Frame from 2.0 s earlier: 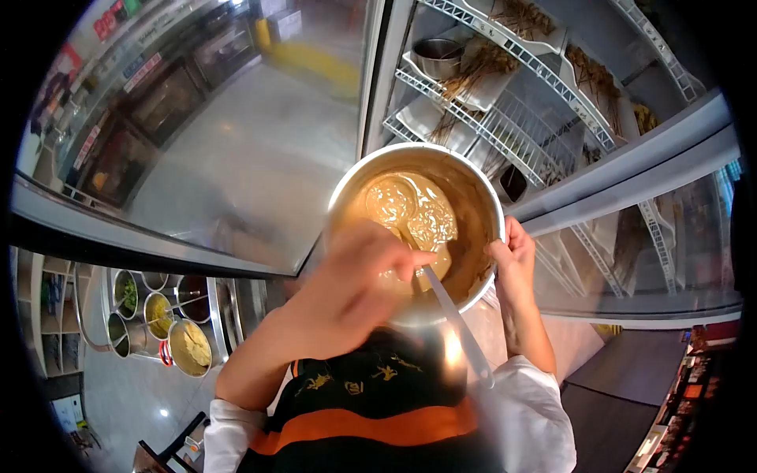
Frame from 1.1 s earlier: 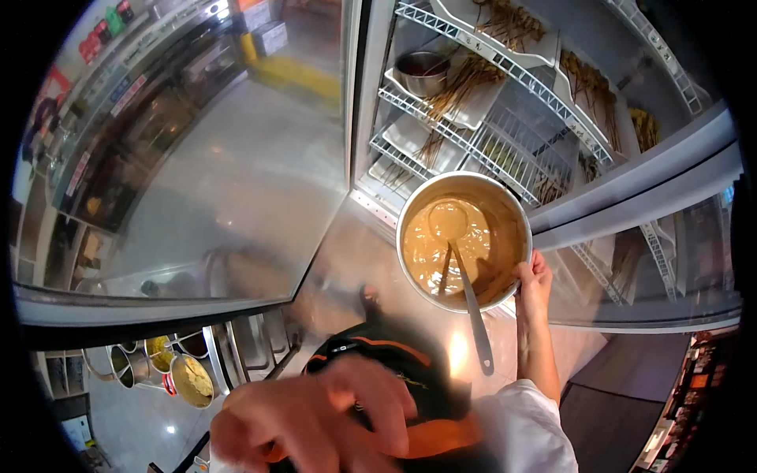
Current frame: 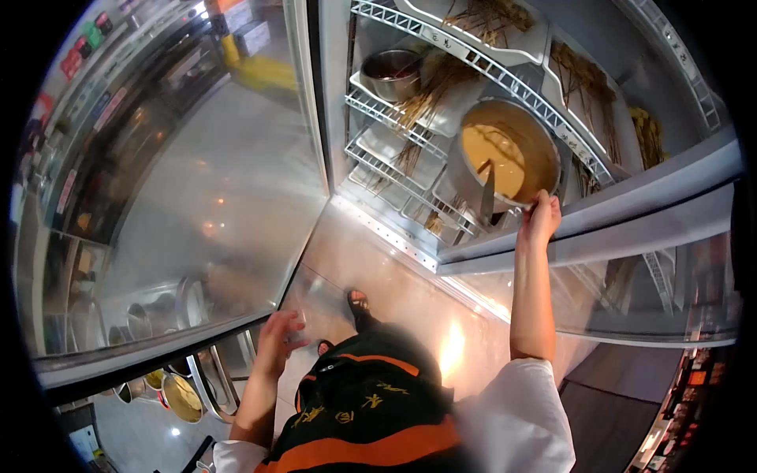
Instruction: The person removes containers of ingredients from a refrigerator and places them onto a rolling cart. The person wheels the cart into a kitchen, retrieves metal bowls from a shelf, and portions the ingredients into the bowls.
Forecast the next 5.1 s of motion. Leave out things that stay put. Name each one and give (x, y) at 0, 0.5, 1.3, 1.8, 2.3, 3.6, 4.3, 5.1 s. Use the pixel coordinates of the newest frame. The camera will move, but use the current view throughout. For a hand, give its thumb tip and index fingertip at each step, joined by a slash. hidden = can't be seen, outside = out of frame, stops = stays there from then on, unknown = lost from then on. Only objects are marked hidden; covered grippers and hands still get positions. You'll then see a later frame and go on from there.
large steel pot of sesame sauce: (506, 156) (512, 134) (505, 143) (505, 143) (505, 143) hidden hidden hidden
long metal ladle: (488, 189) (504, 147) (476, 116) (476, 116) (476, 116) hidden hidden hidden
small rectangular steel sauce container: (488, 209) (488, 209) (471, 214) (459, 217) (447, 374) (297, 277) (129, 156) (61, 152)
glass refrigerator door: (177, 195) (177, 195) (177, 195) (181, 197) (165, 161) (386, 71) stops
steel rolling cart: (201, 378) (201, 378) (201, 378) (201, 378) (201, 378) (136, 352) (94, 294) (69, 274)
steel pot of minced garlic: (182, 397) (182, 397) (182, 397) (182, 397) (182, 397) (183, 399) (136, 345) (95, 299)
left hand: (285, 316)/(294, 315) (261, 351)/(268, 352) (158, 405)/(158, 402) (99, 363)/(98, 352) (130, 329)/(115, 309) (190, 355)/(155, 342) (123, 271)/(104, 269) (84, 235)/(72, 241)
right hand: (537, 194)/(544, 204) (528, 157)/(532, 163) (479, 189)/(494, 195) (442, 234)/(477, 222) (430, 388)/(464, 367) (321, 300)/(314, 254) (152, 163)/(141, 138) (77, 151)/(69, 144)

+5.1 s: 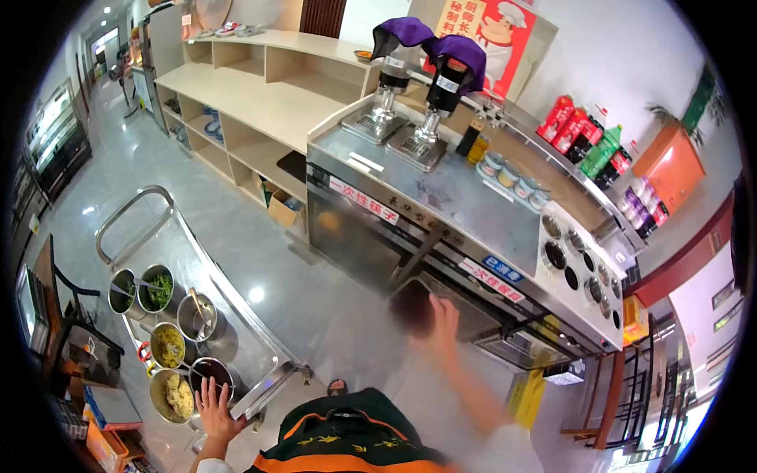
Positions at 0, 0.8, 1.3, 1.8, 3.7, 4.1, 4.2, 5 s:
small rectangular steel sauce container: (413, 307) (367, 129) (344, 114) hidden hidden hidden hidden hidden
steel rolling cart: (195, 313) (199, 259) (175, 253) (137, 223) hidden (72, 153) (71, 150) (66, 143)
steel pot of minced garlic: (174, 395) (192, 306) (168, 293) (132, 247) hidden (70, 162) (67, 161) (61, 148)
left hand: (242, 420)/(226, 388) (261, 285)/(244, 253) (231, 247)/(214, 224) (153, 192)/(144, 187) unknown
right hand: (413, 336)/(433, 298) (373, 155)/(383, 129) (245, 178)/(237, 173) (167, 181)/(166, 178) unknown

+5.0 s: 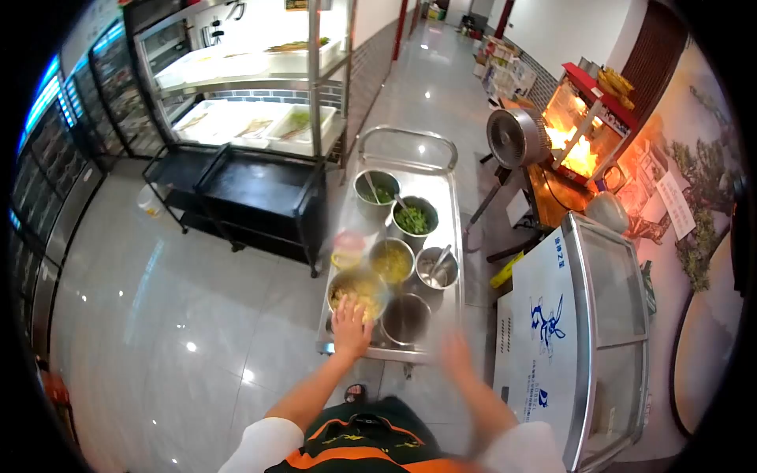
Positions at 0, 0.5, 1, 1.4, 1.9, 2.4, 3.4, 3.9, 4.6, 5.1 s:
steel rolling cart: (396, 254) (418, 130) (429, 79) (436, 59) (438, 43) (442, 34) (443, 24) (441, 21) (440, 17) (438, 15)
steel pot of minced garlic: (357, 296) (391, 144) (412, 83) (424, 60) (429, 44) (434, 37) (437, 26) (436, 22) (436, 17) (435, 16)
left hand: (372, 322)/(364, 306) (396, 157)/(394, 150) (415, 89)/(413, 85) (423, 63)/(421, 60) (429, 47)/(428, 45) (433, 39)/(433, 38) (437, 27)/(437, 27) (437, 23)/(436, 23) (437, 18)/(436, 18) (436, 17)/(435, 16)
right hand: (443, 340)/(447, 335) (447, 174)/(449, 176) (450, 104)/(452, 106) (453, 78)/(454, 79) (451, 54)/(452, 56) (452, 42)/(453, 43) (450, 30)/(451, 31) (448, 26)/(448, 27) (445, 21)/(446, 22) (444, 18)/(444, 19)

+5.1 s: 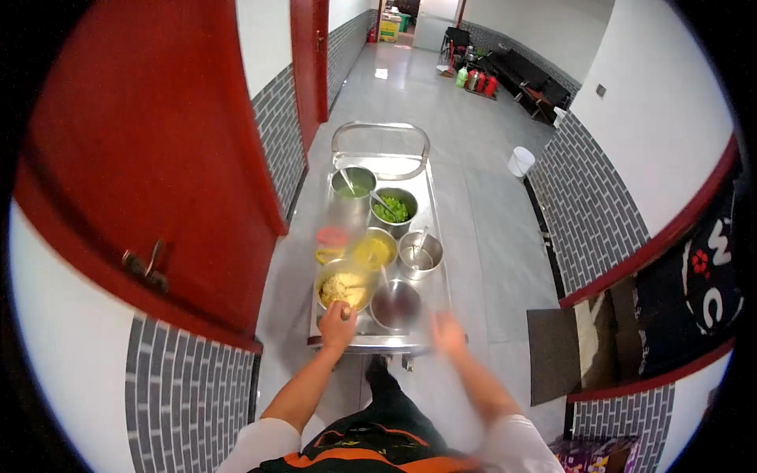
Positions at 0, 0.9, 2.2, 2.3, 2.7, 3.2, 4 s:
steel rolling cart: (381, 246) (390, 72) (396, 37) (397, 35) (400, 30) (400, 27) (396, 36)
steel pot of minced garlic: (343, 287) (376, 82) (388, 40) (389, 38) (394, 33) (394, 30) (387, 32)
left hand: (353, 311)/(347, 307) (380, 87)/(377, 88) (388, 42)/(387, 42) (390, 40)/(389, 40) (396, 35)/(394, 35) (395, 31)/(395, 31) (385, 31)/(385, 32)
right hand: (433, 317)/(437, 318) (412, 98)/(415, 101) (404, 43)/(406, 46) (405, 41)/(406, 44) (408, 35)/(410, 38) (406, 33)/(408, 35) (429, 41)/(430, 41)

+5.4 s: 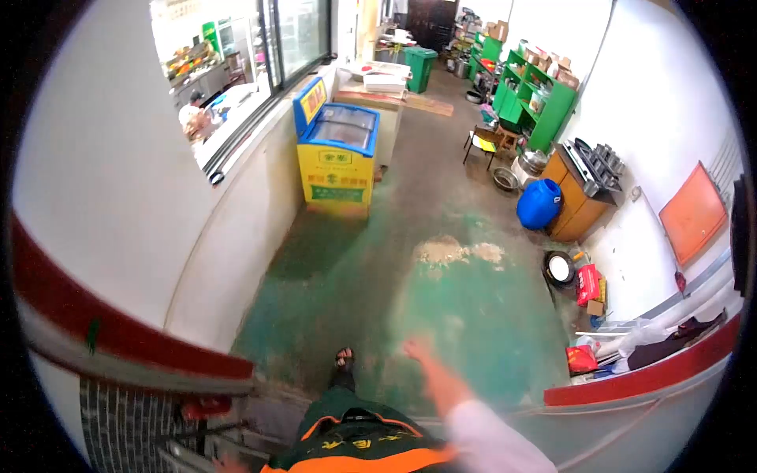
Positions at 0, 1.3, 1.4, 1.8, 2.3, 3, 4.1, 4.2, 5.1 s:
empty steel pot: hidden hidden hidden hidden (520, 85) (520, 85) (516, 80) (516, 80) (488, 64)
empty steel pot: hidden hidden hidden hidden (519, 87) (519, 87) (516, 83) (516, 83) (488, 67)
stack of empty steel pots: hidden hidden hidden hidden (518, 89) (518, 89) (515, 84) (515, 84) (489, 70)
left hand: (254, 462)/(252, 461) (428, 82)/(429, 82) (433, 79)/(435, 79) (441, 64)/(442, 66) unknown
right hand: (405, 347)/(406, 347) (484, 185)/(486, 189) (485, 176)/(487, 180) (468, 100)/(470, 99) unknown

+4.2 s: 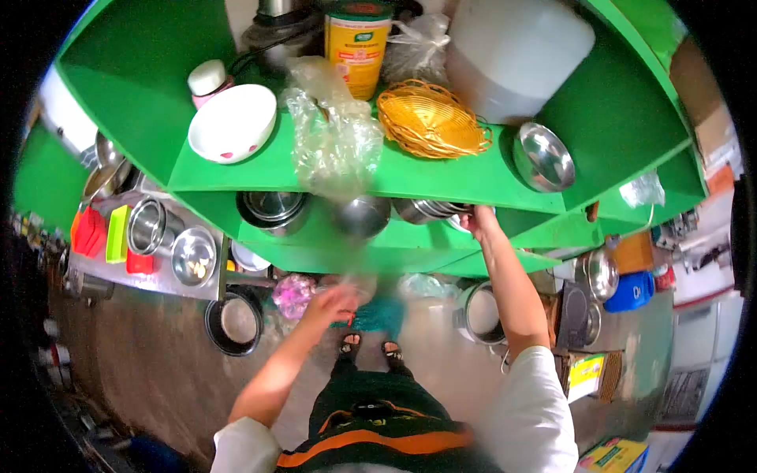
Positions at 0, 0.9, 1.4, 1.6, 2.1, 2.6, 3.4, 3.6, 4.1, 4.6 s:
empty steel pot: (432, 207) outside outside outside outside hidden hidden hidden hidden hidden
empty steel pot: (426, 210) (533, 472) outside outside outside outside stops
stack of empty steel pots: (420, 213) (525, 458) outside outside outside outside stops
left hand: (349, 299)/(353, 289) (535, 428)/(544, 435) outside outside outside outside stops
right hand: (469, 192)/(464, 202) outside outside outside unknown

